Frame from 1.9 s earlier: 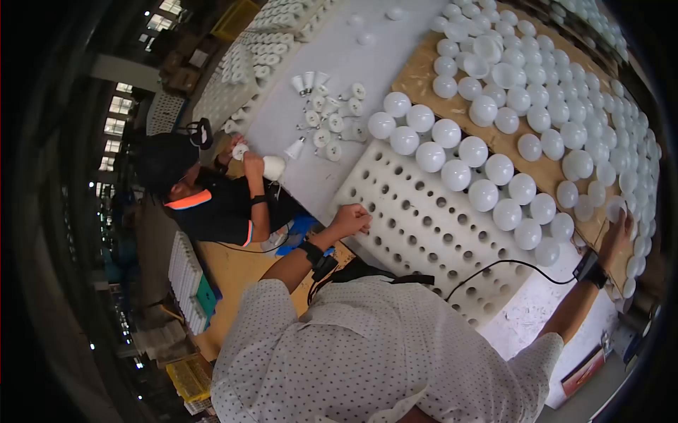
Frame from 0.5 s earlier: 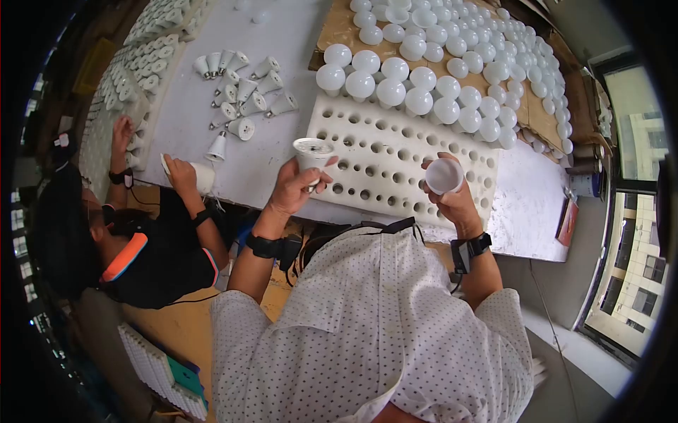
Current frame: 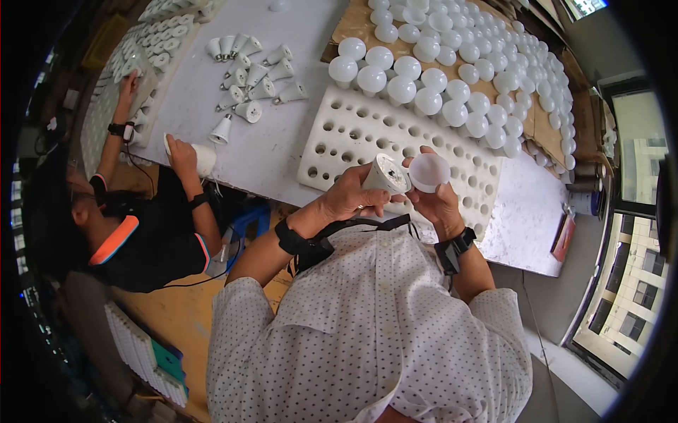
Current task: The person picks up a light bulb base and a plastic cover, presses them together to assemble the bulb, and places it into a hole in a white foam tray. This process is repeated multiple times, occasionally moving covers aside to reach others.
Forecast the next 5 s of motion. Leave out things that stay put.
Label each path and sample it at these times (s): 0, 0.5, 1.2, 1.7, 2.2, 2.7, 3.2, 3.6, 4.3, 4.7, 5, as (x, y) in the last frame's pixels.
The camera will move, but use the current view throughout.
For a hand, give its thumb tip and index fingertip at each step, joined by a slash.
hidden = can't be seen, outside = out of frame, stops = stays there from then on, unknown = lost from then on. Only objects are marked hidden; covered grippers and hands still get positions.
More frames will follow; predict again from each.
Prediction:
white bulb base: (383, 177) (382, 188) (378, 198) (367, 200) (328, 128) hidden hidden hidden hidden hidden hidden
white plastic dome cover: (429, 171) (415, 186) (399, 198) (393, 201) (356, 123) (324, 114) stops
white bulb base: (291, 93) (291, 93) (291, 93) (291, 93) (291, 93) (291, 93) (303, 99) (269, 111) (362, 160) (361, 168) (363, 180)
white plastic dome cover: hidden hidden hidden hidden hidden hidden (424, 46) (451, 42) (407, 143) (403, 154) (388, 175)
left hand: (390, 195)/(399, 178) (389, 203)/(390, 188) (388, 215)/(380, 204) (381, 214)/(374, 207) (302, 161)/(297, 156) (289, 112)/(283, 93) (296, 109)/(292, 91) (281, 117)/(278, 103) (372, 185)/(377, 167) (374, 191)/(375, 175) (370, 204)/(366, 187)
right hand: (444, 186)/(422, 148) (406, 213)/(407, 162) (384, 218)/(383, 167) (377, 214)/(376, 187) (347, 139)/(345, 104) (372, 74)/(372, 56) (419, 50)/(433, 38) (453, 43)/(454, 34) (420, 162)/(398, 115) (397, 178)/(392, 128) (379, 209)/(371, 154)

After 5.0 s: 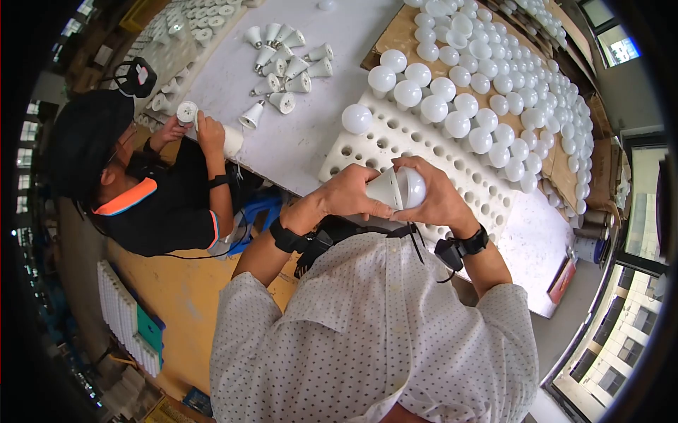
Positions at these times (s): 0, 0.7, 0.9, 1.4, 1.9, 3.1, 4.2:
white bulb base: (385, 188) (371, 200) (374, 201) (367, 186) hidden hidden hidden
white plastic dome cover: (410, 187) (394, 202) (397, 203) (394, 186) (385, 137) stops
white bulb base: (252, 115) (252, 115) (252, 115) (252, 115) (252, 115) (288, 124) (388, 185)
white plastic dome cover: hidden hidden hidden hidden hidden (487, 111) (416, 185)
left hand: (388, 211)/(386, 195) (375, 221)/(375, 203) (378, 221)/(375, 206) (368, 209)/(366, 198) (264, 121)/(251, 109) (294, 135)/(286, 123) (395, 208)/(392, 190)
right hand: (396, 217)/(397, 164) (376, 220)/(374, 177) (381, 218)/(376, 186) (376, 202)/(385, 167) (383, 157)/(378, 120) (485, 116)/(488, 88) (401, 215)/(406, 158)

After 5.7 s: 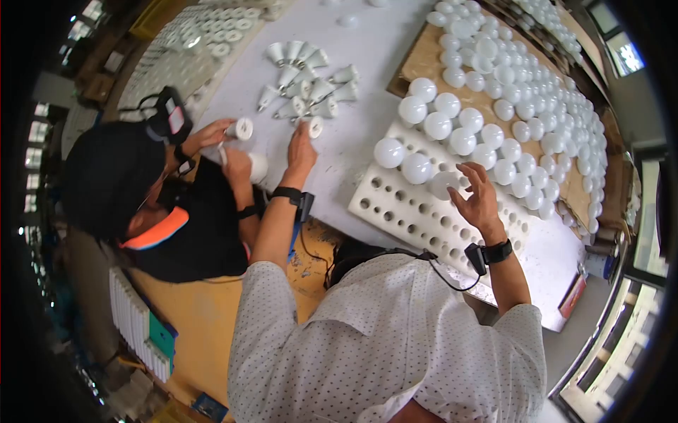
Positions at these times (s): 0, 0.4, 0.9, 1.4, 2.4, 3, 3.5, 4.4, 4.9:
white bulb base: (312, 128) (332, 139) (348, 157) (399, 189) (424, 237) (422, 236) (433, 233) hidden hidden
white plastic dome cover: hidden hidden (511, 105) (482, 181) (445, 235) (441, 236) (449, 235) (467, 201) (467, 200)
white bulb base: hidden (321, 125) (321, 125) (321, 125) (321, 125) (321, 125) (321, 125) (321, 125) (345, 139)
left hand: (308, 142)/(305, 123) (324, 146)/(328, 131) (339, 165)/(340, 146) (406, 208)/(406, 189) (427, 257)/(422, 239) (427, 255)/(421, 240) (440, 250)/(432, 241) (311, 137)/(316, 118) (337, 150)/(342, 127)
right hand: (452, 190)/(459, 166) (510, 122)/(517, 109) (505, 112)/(518, 95) (486, 200)/(483, 156) (431, 263)/(438, 212) (426, 251)/(432, 217) (435, 249)/(442, 221) (468, 208)/(478, 181) (529, 144)/(535, 130)

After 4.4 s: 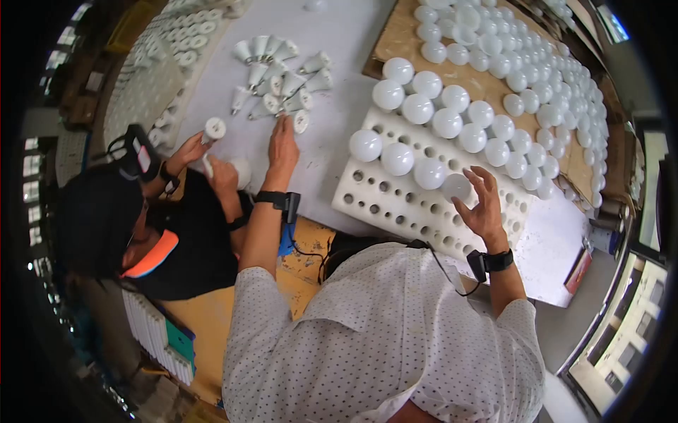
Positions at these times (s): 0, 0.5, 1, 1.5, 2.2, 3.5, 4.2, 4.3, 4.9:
white bulb base: (298, 122) (322, 132) (306, 137) (437, 214) (420, 230) (413, 252) (476, 204) hidden hidden
white plastic dome cover: hidden (528, 112) (537, 100) (483, 205) (462, 218) (434, 250) (488, 207) (478, 201) (479, 200)
left hand: (286, 136)/(288, 116) (316, 144)/(318, 120) (322, 143)/(305, 130) (439, 237)/(446, 213) (424, 249)/(432, 231) (416, 267)/(412, 242) (384, 200)/(382, 197) (387, 202)/(383, 197) (344, 192)/(342, 189)
right hand: (457, 197)/(466, 168) (523, 119)/(529, 103) (530, 109)/(542, 90) (486, 226)/(482, 178) (470, 244)/(458, 192) (410, 263)/(418, 238) (479, 214)/(494, 193) (472, 212)/(484, 188) (540, 143)/(555, 128)

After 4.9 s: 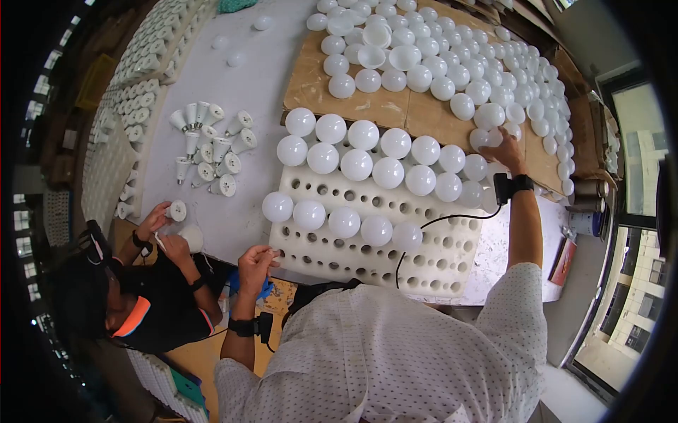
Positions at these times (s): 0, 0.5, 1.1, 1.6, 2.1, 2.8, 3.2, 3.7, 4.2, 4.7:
white bulb base: hidden (200, 217) (218, 208) (233, 260) (310, 300) (318, 308) (316, 314) (341, 310) hidden hidden
white plastic dome cover: (494, 137) (483, 126) (494, 183) (404, 255) (362, 277) (345, 298) (343, 306) (367, 304) (434, 243) (436, 242)
left hand: (270, 251)/(271, 247) (231, 234)/(226, 226) (213, 212)/(210, 200) (244, 266)/(249, 241) (324, 316)/(338, 292) (328, 321)/(326, 301) (331, 323)/(329, 300) (353, 324)/(350, 299) (349, 281)/(351, 267) (305, 260)/(305, 252)
right hand: (483, 150)/(500, 126) (480, 136)/(481, 119) (497, 198)/(500, 166) (413, 278)/(403, 222) (373, 295)/(356, 247) (338, 322)/(325, 280) (330, 324)/(315, 296) (357, 320)/(354, 300) (432, 252)/(441, 226) (452, 123)/(460, 90)

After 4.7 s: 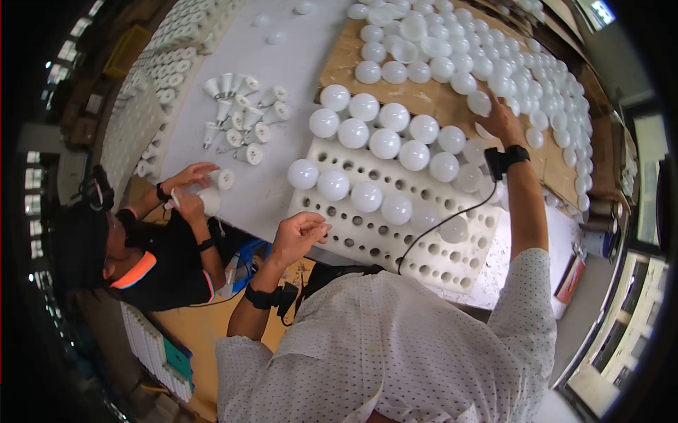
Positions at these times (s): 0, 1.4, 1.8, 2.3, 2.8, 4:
white bulb base: (222, 179) (230, 217) (276, 286) (295, 290) (307, 285) (337, 309)
white plastic dome cover: (480, 104) (440, 212) (390, 218) (395, 226) (373, 250) (383, 284)
left hand: (324, 227)/(325, 220) (246, 214)/(248, 196) (306, 293)/(314, 268) (322, 297)/(332, 272) (328, 293)/(330, 270) (356, 311)/(353, 281)
right hand: (478, 119)/(489, 89) (389, 274)/(413, 219) (343, 289)/(350, 221) (354, 288)/(363, 225) (338, 292)/(330, 248) (353, 302)/(351, 293)

